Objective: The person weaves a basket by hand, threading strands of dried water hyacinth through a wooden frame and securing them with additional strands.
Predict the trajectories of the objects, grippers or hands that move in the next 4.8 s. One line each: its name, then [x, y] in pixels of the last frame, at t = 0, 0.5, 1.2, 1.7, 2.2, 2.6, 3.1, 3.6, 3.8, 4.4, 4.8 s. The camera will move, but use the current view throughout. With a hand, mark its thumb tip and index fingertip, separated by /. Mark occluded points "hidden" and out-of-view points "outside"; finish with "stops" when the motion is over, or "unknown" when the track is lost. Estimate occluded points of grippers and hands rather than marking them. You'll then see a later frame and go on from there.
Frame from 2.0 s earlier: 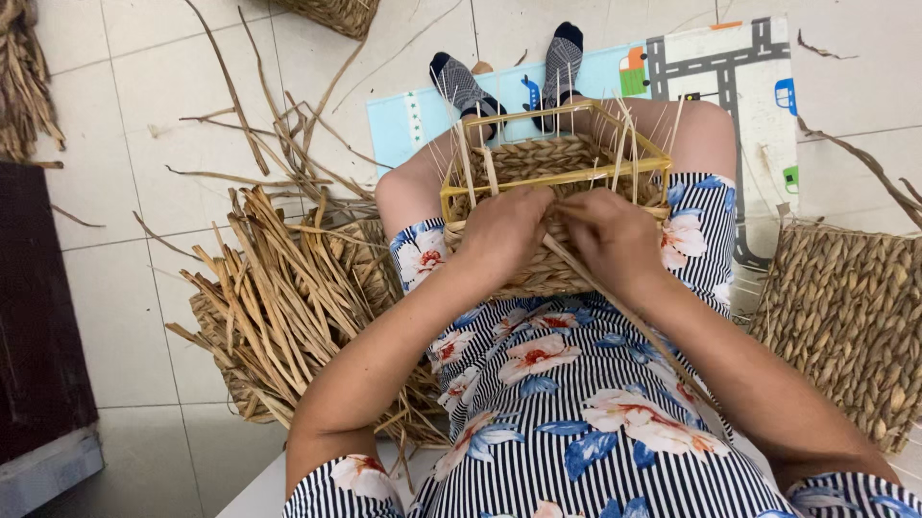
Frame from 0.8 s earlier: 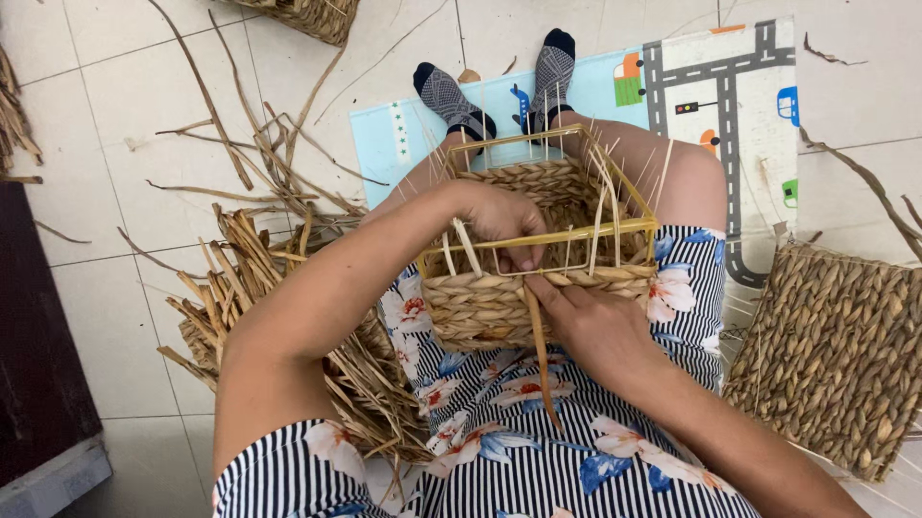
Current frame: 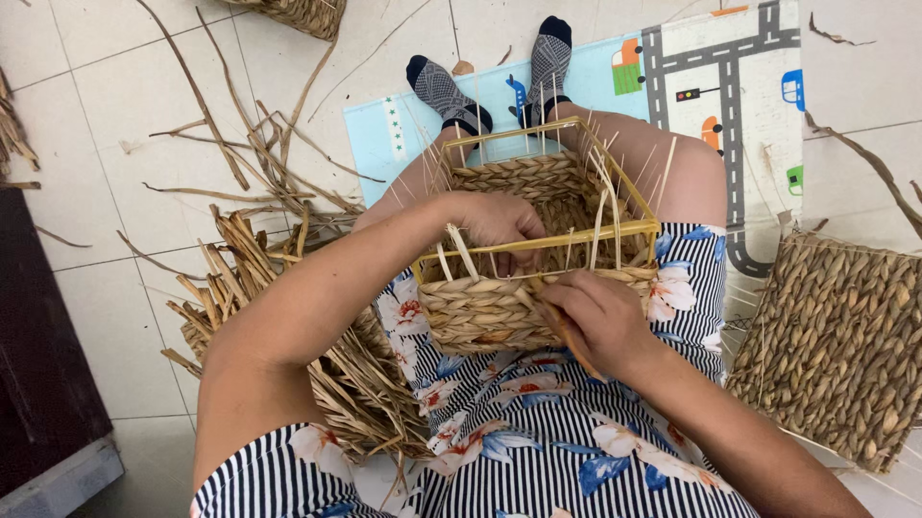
woven basket with yellow frame: [537, 242] [535, 242] [520, 240] [519, 242] [520, 244] [524, 245] [520, 238] [514, 239] [510, 241] [498, 243] [501, 237]
long dried water hyacinth strand: hidden hidden [599, 375] [599, 375] [599, 375] [619, 376] [612, 366] [749, 196] [742, 186] [728, 203] [622, 288]
left hand: [530, 269]/[533, 273] [534, 245]/[538, 242] [545, 228]/[535, 228] [566, 250]/[568, 255] [461, 110]/[468, 84] [497, 265]/[502, 253] [508, 263]/[508, 249] [545, 245]/[545, 237] [534, 250]/[534, 238] [529, 246]/[528, 239] [525, 236]/[520, 232]
right hand: [540, 307]/[546, 288] [537, 306]/[544, 291] [586, 275]/[589, 258] [599, 274]/[593, 260] [593, 296]/[576, 279] [514, 209]/[518, 202] [623, 282]/[626, 262] [617, 296]/[625, 291] [594, 286]/[598, 268] [598, 258]/[596, 234] [585, 287]/[605, 278]

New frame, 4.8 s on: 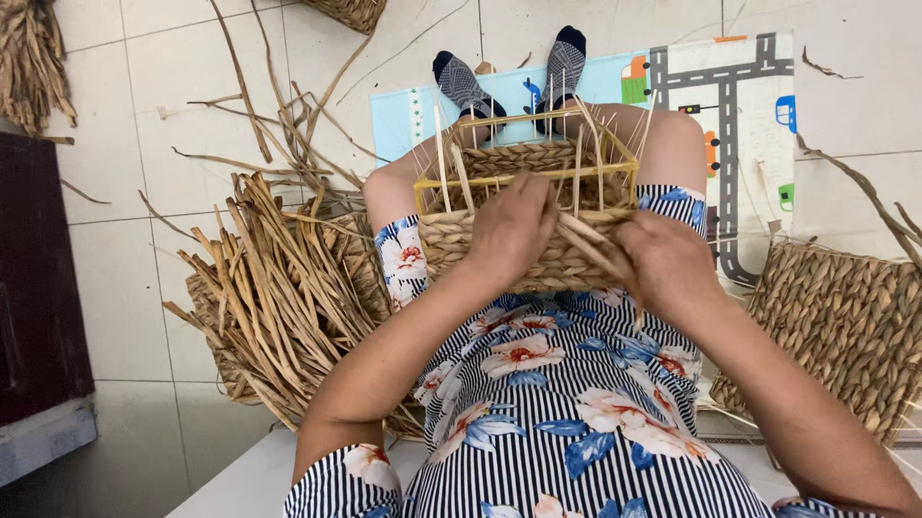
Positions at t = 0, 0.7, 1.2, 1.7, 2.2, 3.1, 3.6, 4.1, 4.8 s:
dried water hyacinth strand: hidden hidden hidden hidden hidden [596, 217] [696, 277] [748, 238] [774, 279]
long dried water hyacinth strand: [634, 262] [634, 259] [634, 257] [689, 276] [689, 276] [689, 276] [668, 284] [647, 293] hidden
left hand: [550, 204]/[545, 202] [574, 207]/[570, 205] [584, 221]/[585, 213] [323, 223]/[319, 219] [355, 279]/[350, 266] [410, 224]/[415, 218] [596, 246]/[593, 240] [576, 228]/[573, 223] [581, 210]/[588, 202]
right hand: [602, 255]/[620, 248] [594, 217]/[586, 200] [624, 223]/[631, 215] [660, 231]/[694, 232] [523, 288]/[526, 287] [715, 263]/[726, 249] [612, 265]/[615, 243] [601, 219]/[603, 203] [618, 246]/[622, 225]

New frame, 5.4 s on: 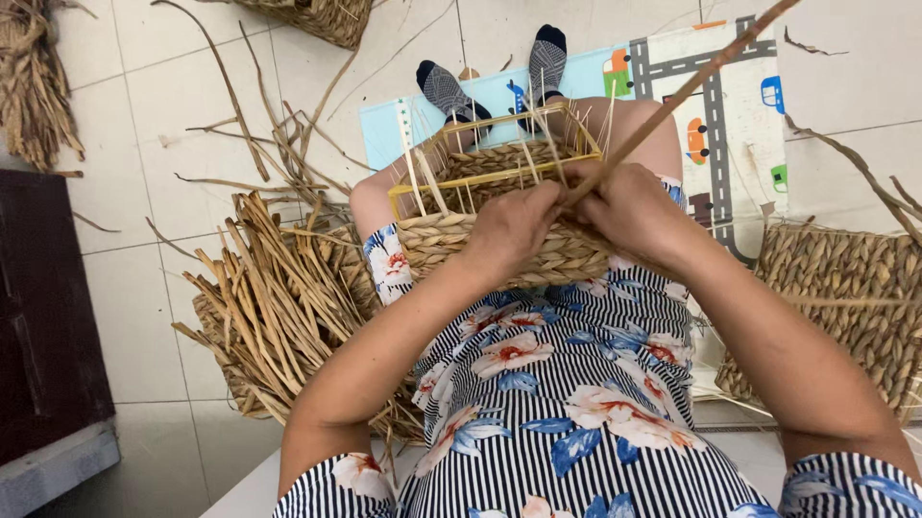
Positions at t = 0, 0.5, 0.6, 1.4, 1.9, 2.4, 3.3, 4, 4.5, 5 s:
dried water hyacinth strand: [764, 299] [764, 300] [771, 303] [752, 142] [684, 180] [722, 105] [657, 165] [590, 158] [786, 91] hidden
left hand: [560, 205]/[553, 207] [570, 197]/[568, 199] [574, 195]/[565, 201] [586, 199]/[581, 194] [576, 197]/[579, 185] [577, 202]/[572, 192] [589, 205]/[603, 156] [575, 194]/[580, 182] [606, 184]/[610, 178] [594, 211]/[605, 202]
right hand: [569, 199]/[571, 196] [626, 191]/[628, 172] [616, 207]/[626, 196] [610, 203]/[617, 193] [600, 221]/[601, 211] [602, 172]/[599, 165] [661, 164]/[660, 148] [704, 160]/[714, 154] [914, 154]/[893, 161] [843, 190]/[817, 196]

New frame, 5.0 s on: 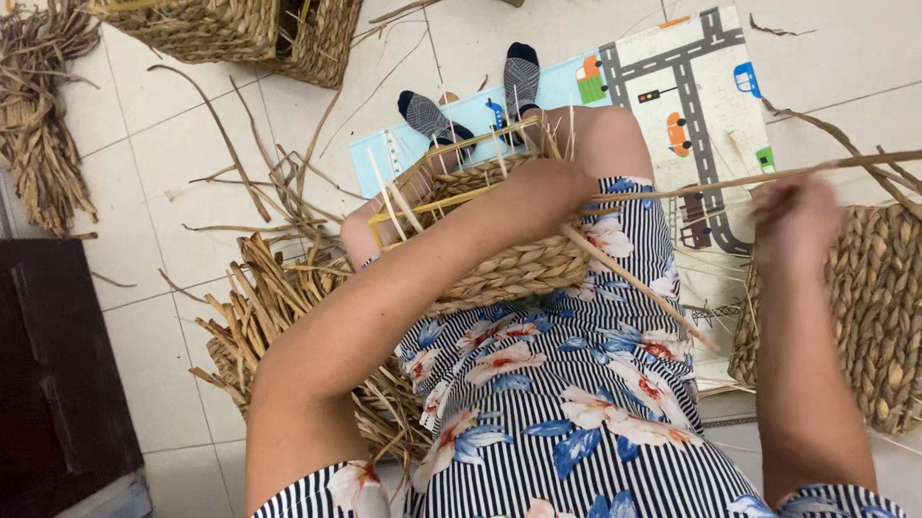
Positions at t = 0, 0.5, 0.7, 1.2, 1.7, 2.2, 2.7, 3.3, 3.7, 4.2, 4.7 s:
woven basket with yellow frame: [481, 223] [477, 225] [462, 224] [502, 225] [542, 193] [561, 189] [564, 191] [559, 190] stops
left hand: [564, 216]/[574, 206] [573, 203]/[570, 196] [548, 219]/[543, 213] [403, 333]/[402, 320] [398, 258]/[400, 252] [426, 260]/[418, 253] [426, 250]/[420, 250] [427, 264]/[417, 258] [390, 263]/[378, 248] [323, 358]/[326, 365] [332, 355]/[332, 356]
right hand: [819, 170]/[794, 178] [596, 190]/[595, 183] [610, 217]/[610, 214] [636, 140]/[631, 126] [629, 191]/[651, 154] [508, 248]/[498, 237] [464, 294]/[440, 274] [435, 266]/[429, 254] [457, 266]/[459, 259] [459, 281]/[462, 279] [449, 315]/[449, 306]

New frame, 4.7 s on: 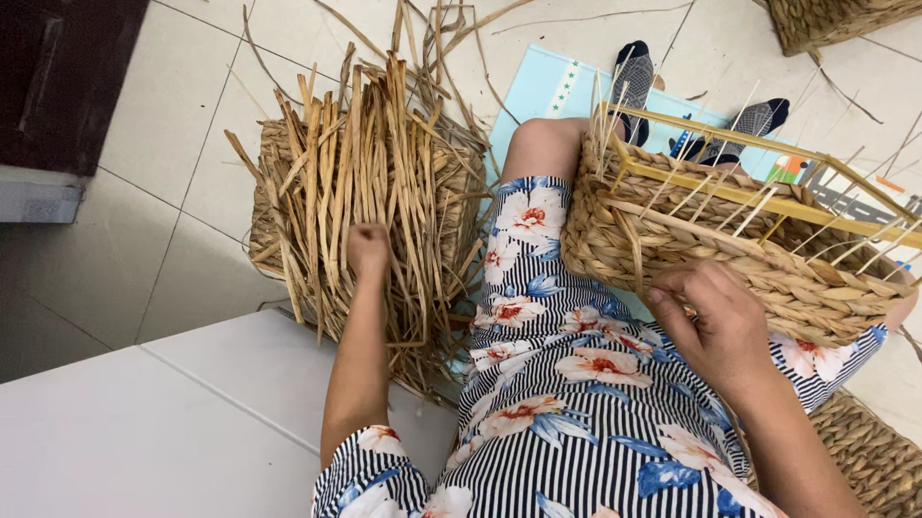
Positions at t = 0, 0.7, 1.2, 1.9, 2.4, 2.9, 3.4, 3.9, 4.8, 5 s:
wide dried water hyacinth strand: hidden [310, 105] [432, 115] [813, 301] [823, 345] [850, 321] [837, 338] [803, 333] [714, 372] [727, 381]
left hand: [387, 235]/[383, 235] [350, 198]/[351, 202] [629, 282]/[639, 273] [610, 232]/[611, 219] [663, 244]/[657, 240] [631, 245]/[626, 234] [644, 210]/[654, 193] [649, 234]/[666, 217] [652, 219]/[662, 215] [660, 226]/[658, 222]
right hand: [652, 293]/[662, 286] [630, 308]/[633, 299] [639, 341]/[646, 288] [826, 350]/[848, 316] [680, 277]/[683, 281] [667, 251]/[665, 219] [648, 236]/[661, 234] [716, 298]/[722, 290] [712, 258]/[718, 244] [719, 249]/[728, 246]

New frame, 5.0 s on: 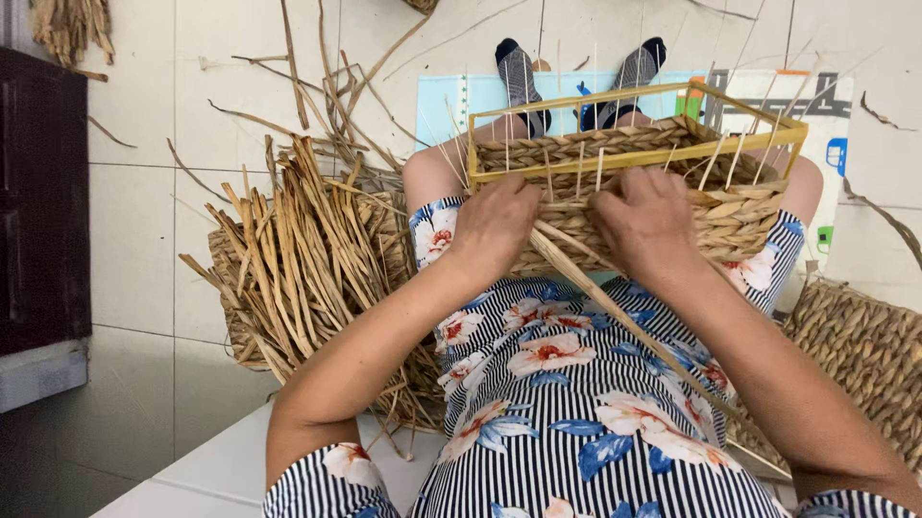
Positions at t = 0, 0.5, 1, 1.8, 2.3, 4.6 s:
wide dried water hyacinth strand: [641, 334] [679, 289] [749, 113] [723, 184] [749, 230] [685, 312]
left hand: [532, 210]/[529, 206] [537, 204]/[541, 198] [548, 205]/[543, 197] [544, 210]/[548, 203] [552, 206]/[558, 198] [566, 183]/[568, 171]
right hand: [592, 212]/[598, 206] [579, 276]/[592, 244] [575, 232]/[572, 217] [615, 213]/[619, 190] [600, 237]/[608, 229] [829, 203]/[833, 210]

